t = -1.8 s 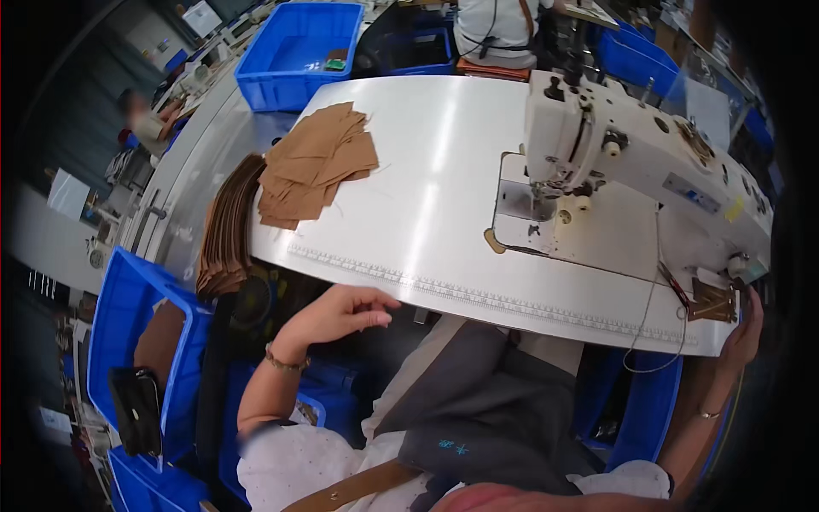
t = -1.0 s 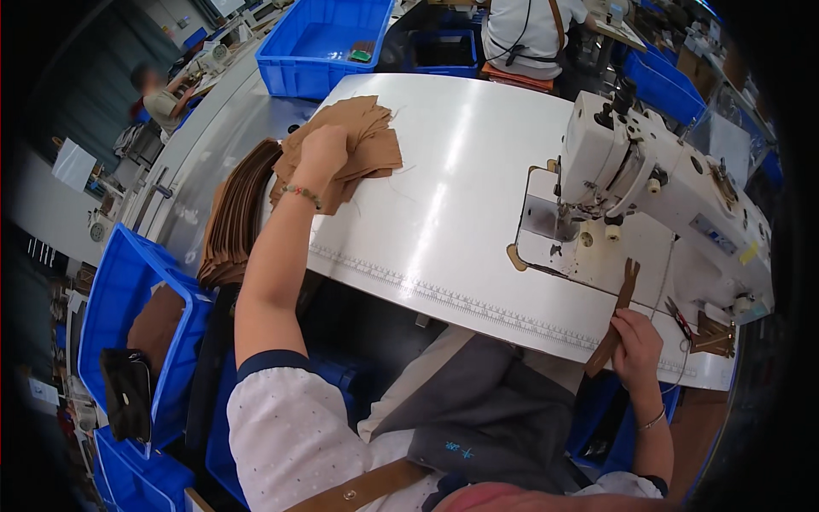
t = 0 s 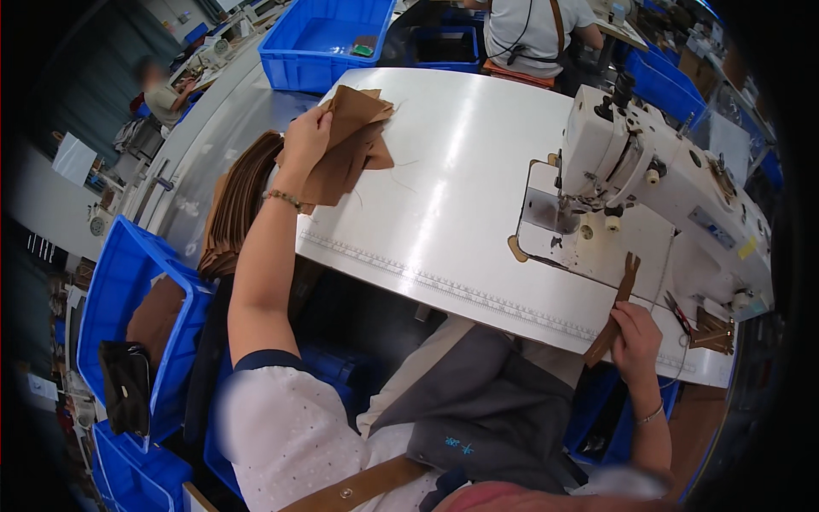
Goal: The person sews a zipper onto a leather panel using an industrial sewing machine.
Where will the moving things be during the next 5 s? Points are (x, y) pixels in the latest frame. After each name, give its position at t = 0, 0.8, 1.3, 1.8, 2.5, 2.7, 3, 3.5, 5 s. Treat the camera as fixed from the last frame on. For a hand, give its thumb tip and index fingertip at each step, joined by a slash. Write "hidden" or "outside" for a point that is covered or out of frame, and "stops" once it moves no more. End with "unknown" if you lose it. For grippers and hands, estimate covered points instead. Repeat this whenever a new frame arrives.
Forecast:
brown zipper with brass teeth: (616, 314) (616, 315) (609, 299) (571, 305) (574, 303) (573, 304) (574, 303) (575, 302) (581, 323)
brown rectangular fabric piece: (343, 123) (362, 123) (506, 276) (556, 288) (555, 281) (551, 282) (550, 281) (555, 284) (575, 273)
left hand: (333, 115)/(330, 118) (353, 103)/(355, 113) (503, 229)/(503, 212) (533, 282)/(527, 248) (535, 260)/(529, 233) (528, 258)/(524, 236) (527, 253)/(533, 243) (530, 269)/(549, 240) (500, 351)/(528, 328)
right hand: (622, 329)/(617, 312) (622, 333)/(618, 314) (620, 309)/(623, 278) (572, 281)/(570, 269) (571, 271)/(557, 248) (572, 273)/(558, 247) (571, 275)/(557, 244) (572, 267)/(558, 244) (564, 292)/(546, 278)

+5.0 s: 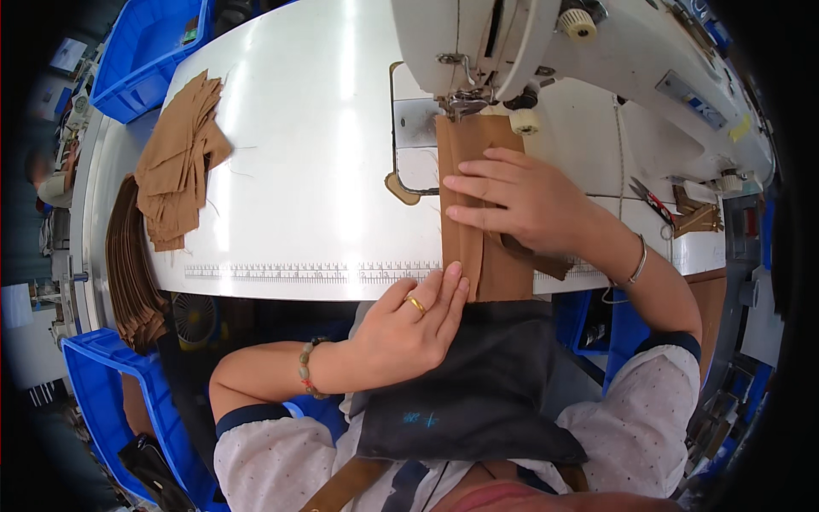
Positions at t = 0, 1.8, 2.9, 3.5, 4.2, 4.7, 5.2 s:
brown zipper with brass teeth: (525, 251) (471, 215) (464, 216) (465, 221) (468, 211) (474, 211) (463, 200)
brown rectangular fabric piece: (486, 211) (492, 220) (491, 228) (495, 234) (495, 226) (497, 224) (494, 201)
left hand: (432, 316)/(456, 281) (443, 223)/(448, 156) (441, 213)/(447, 149) (446, 226)/(452, 154) (452, 213)/(453, 140) (441, 215)/(467, 166) (443, 264)/(465, 219)
right hand: (490, 217)/(460, 209) (481, 197)/(462, 170) (474, 212)/(467, 169) (479, 227)/(471, 178) (482, 213)/(471, 163) (486, 221)/(484, 182) (474, 322)/(466, 290)

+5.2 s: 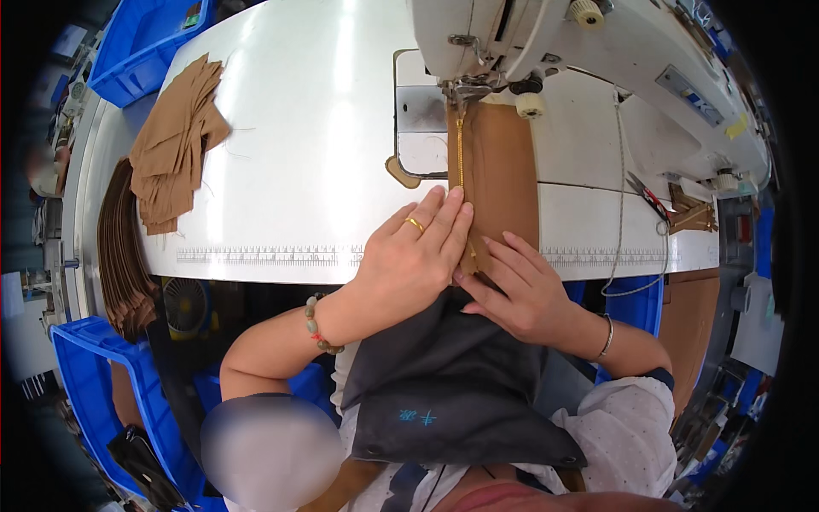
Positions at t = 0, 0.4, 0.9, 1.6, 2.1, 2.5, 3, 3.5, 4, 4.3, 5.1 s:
brown zipper with brass teeth: (463, 186) (466, 183) (467, 191) (476, 178) (473, 183) (467, 197) (466, 233) (468, 231) (471, 229) (472, 228) (463, 195)
brown rectangular fabric piece: (494, 188) (496, 187) (497, 203) (498, 188) (494, 190) (496, 211) (523, 259) hidden hidden hidden hidden
tan leather panel with slot: hidden hidden hidden hidden (106, 262) (77, 235) (415, 264) (441, 256) (440, 256) (435, 238) (424, 202)
left hand: (442, 249)/(465, 205) (446, 254)/(468, 209) (445, 256)/(466, 209) (100, 210)/(97, 221) (99, 242)/(97, 246) (59, 216)/(59, 194) (460, 322)/(490, 252) (456, 205)/(458, 143) (444, 172)/(454, 129) (439, 153)/(446, 115) (436, 167)/(447, 125)
right hand: (471, 310)/(464, 276) (469, 313)/(466, 278) (462, 183)/(454, 140) (477, 217)/(463, 134) (474, 216)/(462, 134) (464, 198)/(458, 137) (473, 180)/(460, 132) (476, 191)/(469, 152) (475, 198)/(471, 153) (475, 200)/(471, 151) (468, 209)/(464, 154)

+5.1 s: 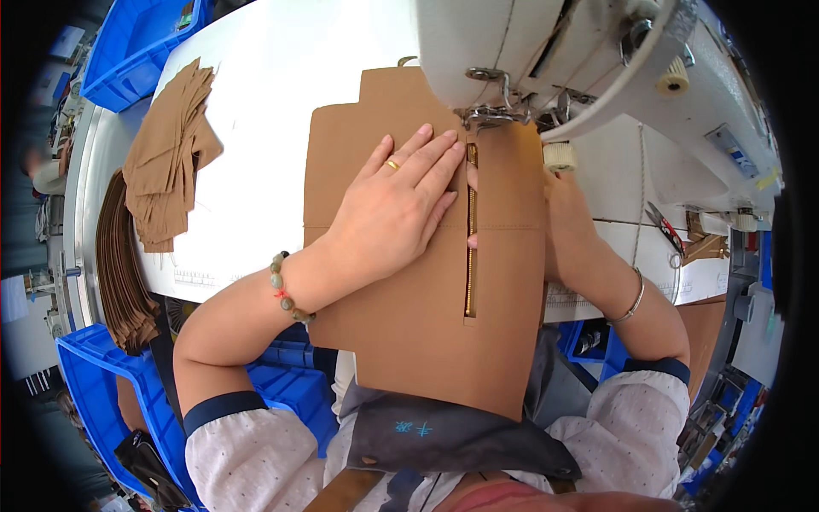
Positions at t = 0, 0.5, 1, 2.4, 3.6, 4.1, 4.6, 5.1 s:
brown zipper with brass teeth: (471, 223) (473, 221) (474, 220) (474, 226) (451, 233) (473, 219) (469, 216) (477, 217)
brown rectangular fabric piece: hidden hidden hidden (545, 284) (519, 253) (542, 235) (538, 225) (547, 237)
tan leather panel with slot: (429, 230) (427, 228) (427, 227) (426, 227) (401, 234) (423, 222) (420, 218) (428, 221)
left hand: (442, 192)/(456, 145) (445, 185)/(458, 138) (443, 184)/(462, 139) (463, 212)/(460, 142) (480, 206)/(481, 141) (459, 204)/(457, 140) (462, 203)/(459, 140) (463, 206)/(464, 145)
right hand: (476, 238)/(474, 177) (473, 236)/(475, 175) (473, 236)/(475, 175) (497, 196)/(501, 161) unknown

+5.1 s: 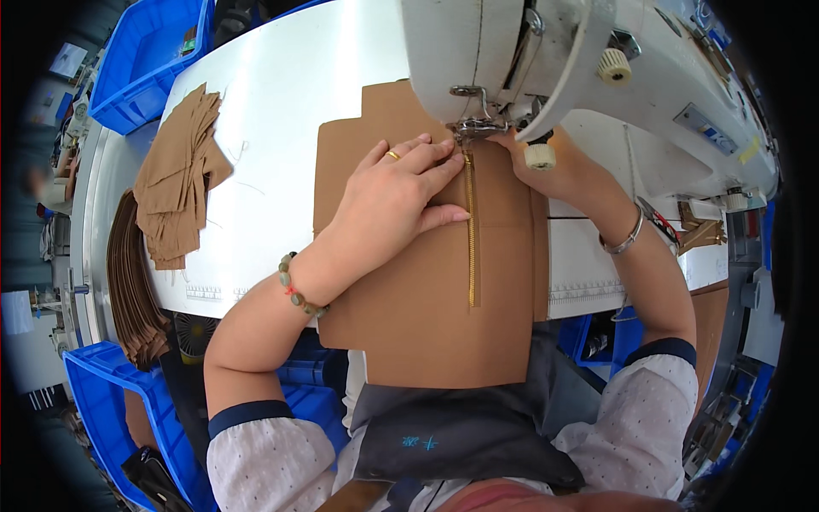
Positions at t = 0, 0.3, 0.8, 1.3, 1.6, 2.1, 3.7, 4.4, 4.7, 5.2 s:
brown zipper with brass teeth: (472, 224) (469, 224) (470, 224) (469, 226) (470, 228) (470, 228) (468, 201) (470, 172) (471, 182) (472, 188)
brown rectangular fabric piece: (540, 237) (538, 235) (540, 234) (538, 236) (540, 254) (539, 267) (539, 261) (512, 239) (519, 227) (516, 228)
tan leather panel with slot: (426, 230) (423, 230) (424, 228) (424, 231) (426, 232) (423, 234) (426, 216) (414, 203) (416, 210) (409, 216)
left hand: (459, 215)/(456, 158) (456, 214)/(453, 157) (456, 211)/(452, 154) (451, 214)/(452, 160) (449, 225)/(466, 183) (454, 228)/(465, 183) (452, 232)/(455, 168) (417, 241)/(416, 241) (409, 252)/(417, 235) (395, 275)/(410, 233)
right hand: (507, 149)/(487, 146) (494, 144)/(476, 138) (536, 137)/(536, 136) (545, 121)/(534, 113) (482, 188)/(473, 170) (479, 198)/(472, 168) (498, 180)/(490, 161) (513, 303)/(514, 295) (481, 291)/(478, 278) (496, 288)/(488, 277)

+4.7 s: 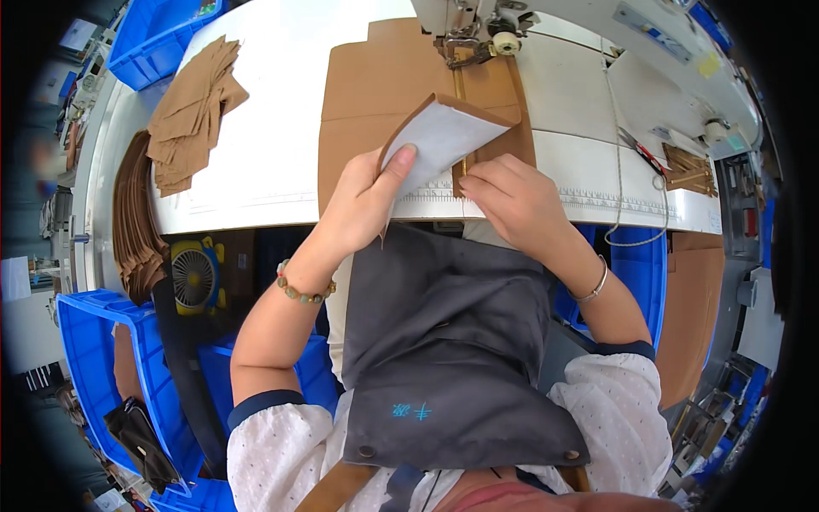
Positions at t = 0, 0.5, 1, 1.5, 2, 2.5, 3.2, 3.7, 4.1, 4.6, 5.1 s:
brown zipper with brass teeth: (461, 97) (463, 105) (462, 110) (461, 114) (463, 117) (461, 118) (460, 123) (463, 125) (461, 126) (462, 114) (461, 116)
brown rectangular fabric piece: (507, 141) (504, 140) (506, 143) (527, 131) (528, 134) (525, 127) (526, 134) (534, 196) (533, 197) hidden hidden
left hand: (405, 148)/(413, 146) (391, 157)/(407, 135) (390, 159)/(405, 147) (431, 227)/(457, 190) (430, 234)/(459, 194) (460, 245)/(456, 197) (452, 206)/(450, 131) (455, 209)/(451, 127) (455, 208)/(452, 129) (457, 192)/(454, 114) (455, 191)/(453, 112)
right hand: (474, 200)/(470, 185) (488, 198)/(479, 182) (484, 205)/(479, 185) (488, 240)/(479, 212) (488, 242)/(478, 213) (524, 202)/(526, 188) (481, 228)/(474, 197) (470, 189)/(457, 111) (474, 188)/(470, 124) (476, 179)/(472, 115) (474, 178)/(466, 107)

